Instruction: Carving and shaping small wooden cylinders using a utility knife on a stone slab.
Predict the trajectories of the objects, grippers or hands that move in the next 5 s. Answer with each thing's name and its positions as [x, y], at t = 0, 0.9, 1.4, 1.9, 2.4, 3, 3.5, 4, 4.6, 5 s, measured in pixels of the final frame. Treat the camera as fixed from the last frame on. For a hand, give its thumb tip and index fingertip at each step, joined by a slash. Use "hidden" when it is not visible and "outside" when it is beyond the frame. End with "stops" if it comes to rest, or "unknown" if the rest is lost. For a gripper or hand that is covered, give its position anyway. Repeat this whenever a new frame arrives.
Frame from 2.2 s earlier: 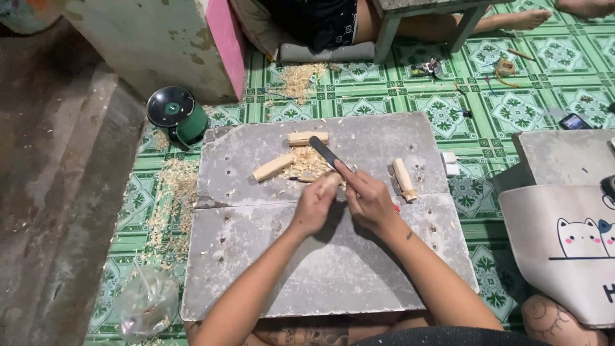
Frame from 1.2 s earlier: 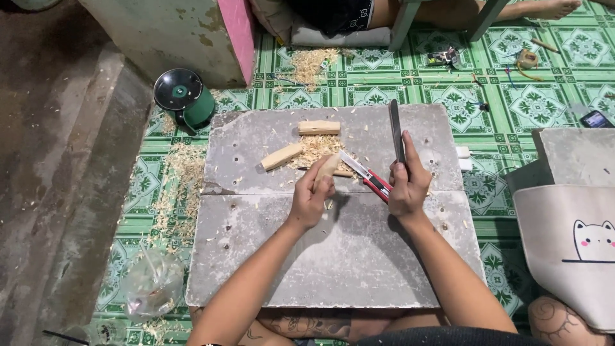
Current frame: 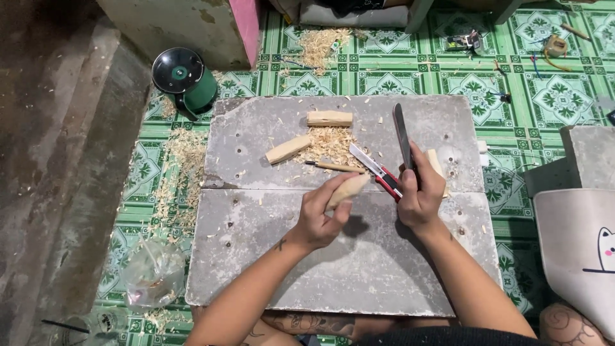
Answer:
tapered carved wooden piece: [348, 190] [335, 172] [349, 185] [328, 168] [338, 173] [336, 170] [342, 175] [350, 177] [353, 174] [340, 166]
dark flat sanding file: [404, 141] [351, 164] [347, 159] [346, 159] [348, 154] [347, 156] [349, 156] [350, 150] [360, 144] [351, 150]
left hand: [349, 203]/[354, 178] [348, 173]/[346, 165] [356, 192]/[356, 186] [339, 174]/[338, 174] [352, 179]/[349, 178] [346, 174]/[344, 176] [353, 179]/[350, 180] [363, 183]/[362, 171] [365, 184]/[364, 166] [354, 170]/[351, 159]
right hand: [413, 169]/[410, 144] [367, 190]/[355, 170] [364, 188]/[353, 165] [368, 192]/[352, 167] [368, 187]/[353, 163] [369, 190]/[354, 166] [371, 188]/[357, 165] [373, 183]/[360, 158] [381, 177]/[370, 153] [372, 183]/[358, 158]

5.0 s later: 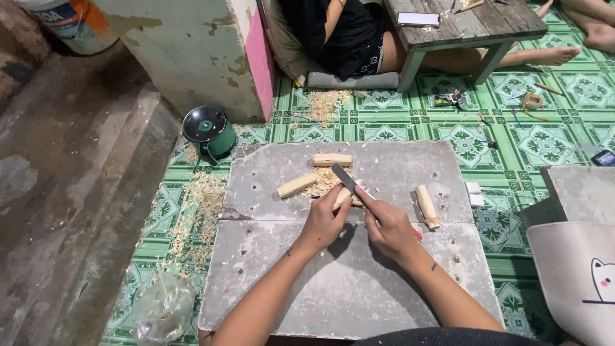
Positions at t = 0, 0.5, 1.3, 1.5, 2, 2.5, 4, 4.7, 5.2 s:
tapered carved wooden piece: [341, 198] [348, 206] [341, 201] [341, 205] [350, 212] [342, 195] [355, 221] [346, 210] [343, 211]
dark flat sanding file: [350, 184] [348, 183] [346, 186] [345, 187] [345, 187] [364, 182] [411, 186] [369, 194] [353, 202]
left hand: [353, 200]/[350, 192] [357, 211]/[354, 209] [350, 205]/[346, 209] [351, 205]/[346, 211] [355, 217]/[351, 219] [348, 206]/[348, 195] [362, 227]/[361, 211] [356, 214]/[354, 208] [348, 211]/[351, 210]
right hand: [369, 212]/[356, 190] [368, 213]/[357, 191] [366, 212]/[352, 192] [366, 214]/[353, 194] [365, 216]/[353, 195] [378, 209]/[370, 184] [374, 215]/[395, 215] [376, 207]/[367, 217] [369, 217]/[362, 216]

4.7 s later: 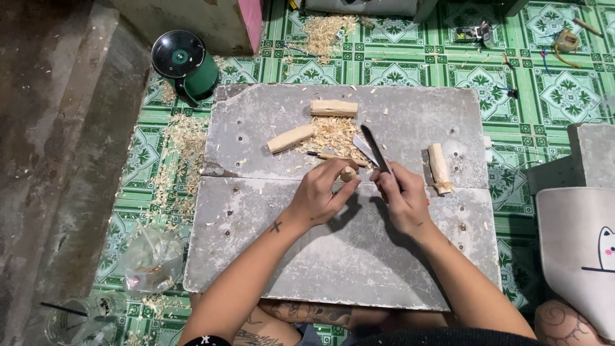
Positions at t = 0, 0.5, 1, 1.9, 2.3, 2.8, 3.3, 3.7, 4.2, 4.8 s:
tapered carved wooden piece: [348, 174] [344, 175] [347, 175] [352, 178] [339, 164] [340, 165] [346, 177] [345, 179] [337, 174] [334, 179]
dark flat sanding file: [378, 156] [356, 165] [353, 165] [351, 172] [352, 175] [352, 174] [402, 139] [398, 150] [400, 156] [400, 156]
red utility knife: [370, 156] [370, 156] [370, 156] [370, 156] [370, 156] [370, 156] [370, 156] [370, 156] [384, 160] [363, 187]
left hand: [360, 179]/[358, 171] [351, 177]/[354, 174] [354, 178]/[342, 185] [360, 180]/[346, 189] [343, 164]/[337, 180] [346, 165]/[339, 181] [357, 180]/[361, 173] [358, 188]/[361, 177] [347, 171]/[353, 174] [357, 184]/[340, 186]
right hand: [384, 171]/[372, 182] [373, 180]/[365, 178] [369, 181]/[365, 187] [367, 180]/[366, 188] [366, 179]/[369, 192] [366, 175]/[368, 189] [416, 150]/[402, 148] [401, 155]/[408, 136] [381, 169]/[389, 151] [364, 189]/[363, 164]

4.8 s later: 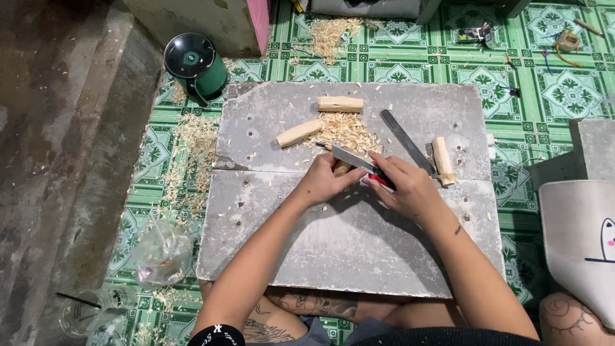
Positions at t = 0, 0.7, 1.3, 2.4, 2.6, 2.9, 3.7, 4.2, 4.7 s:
red utility knife: [371, 168] [369, 171] [377, 162] [378, 158] [381, 159] [374, 165] [367, 175] [371, 168] [368, 173]
left hand: [364, 173]/[347, 176] [374, 172]/[344, 173] [364, 168]/[343, 170] [342, 150]/[348, 154] [338, 145]/[344, 149] [344, 153]/[343, 155] [365, 177]/[342, 182] [364, 176]/[344, 180] [356, 175]/[358, 173]

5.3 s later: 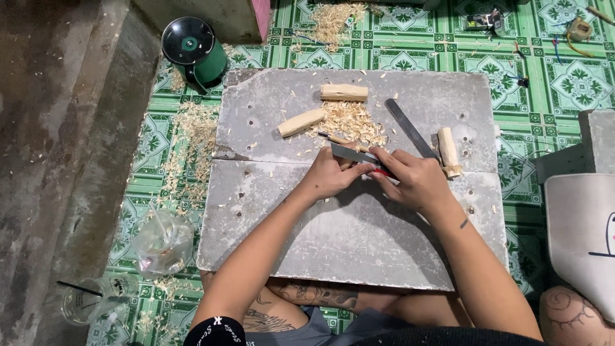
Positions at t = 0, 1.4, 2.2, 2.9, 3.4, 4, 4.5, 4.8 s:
tapered carved wooden piece: [346, 161] [344, 158] [343, 148] [340, 144] [343, 148] [331, 144] [337, 144] [341, 157]
red utility knife: [372, 162] [373, 161] [378, 150] [381, 144] [374, 148] [367, 150] [375, 149] [371, 160]
left hand: [374, 167]/[351, 171] [372, 165]/[346, 166] [368, 150]/[343, 163] [355, 142]/[351, 152] [361, 157]/[355, 147] [346, 136]/[341, 146] [360, 145]/[354, 140] [372, 165]/[349, 168]
right hand: [374, 171]/[372, 150] [374, 169]/[374, 148] [377, 163]/[380, 140] [386, 155]/[383, 134] [380, 163]/[373, 133] [372, 162]/[369, 141] [375, 165]/[378, 140] [374, 174]/[371, 148]

